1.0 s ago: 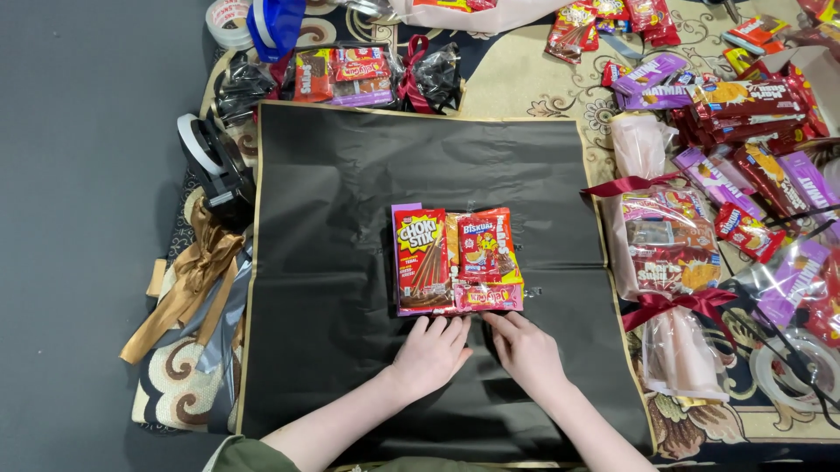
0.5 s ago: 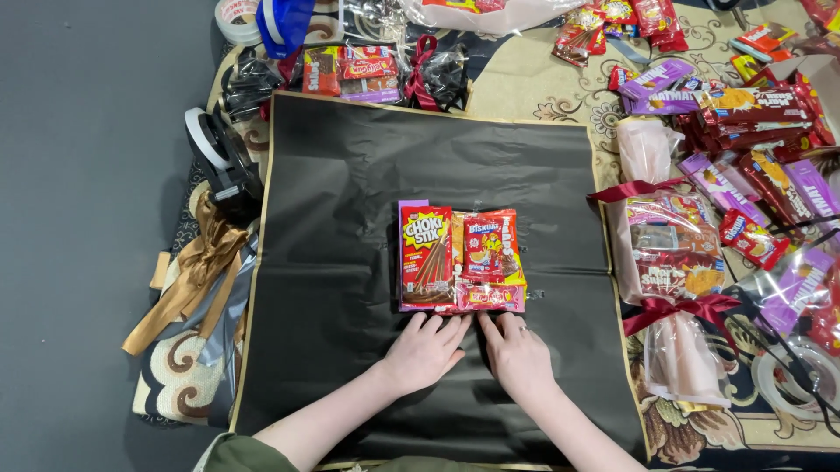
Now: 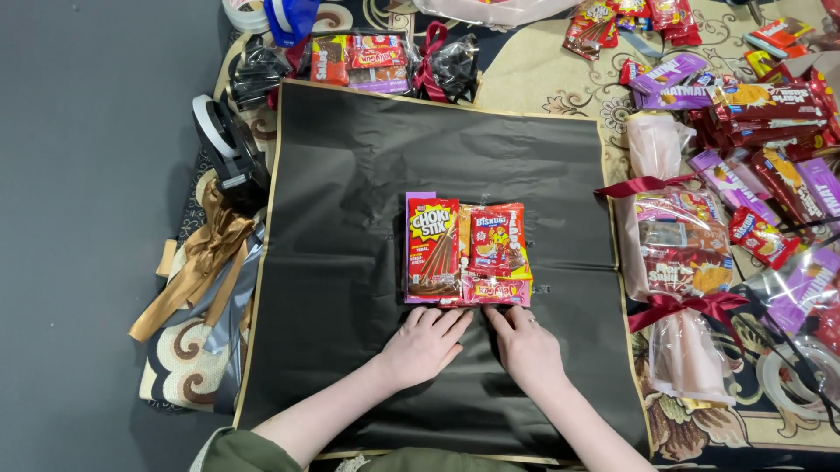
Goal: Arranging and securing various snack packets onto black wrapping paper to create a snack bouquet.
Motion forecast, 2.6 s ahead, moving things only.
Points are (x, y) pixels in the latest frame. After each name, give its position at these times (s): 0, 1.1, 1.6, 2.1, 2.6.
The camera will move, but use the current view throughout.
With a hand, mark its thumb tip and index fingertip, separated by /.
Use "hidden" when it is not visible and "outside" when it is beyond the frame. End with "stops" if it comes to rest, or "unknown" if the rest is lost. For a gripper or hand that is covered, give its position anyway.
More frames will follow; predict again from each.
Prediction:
black wrapping paper with gold border: (441, 273) (441, 273) (441, 273) (438, 249) (435, 244)
left hand: (462, 346)/(469, 313) (415, 349)/(419, 311) outside/(412, 426) (316, 347)/(317, 338) (394, 335)/(377, 307)
right hand: (504, 329)/(491, 308) (493, 347)/(491, 318) (499, 471)/(474, 418) (568, 360)/(565, 349) (547, 323)/(555, 320)

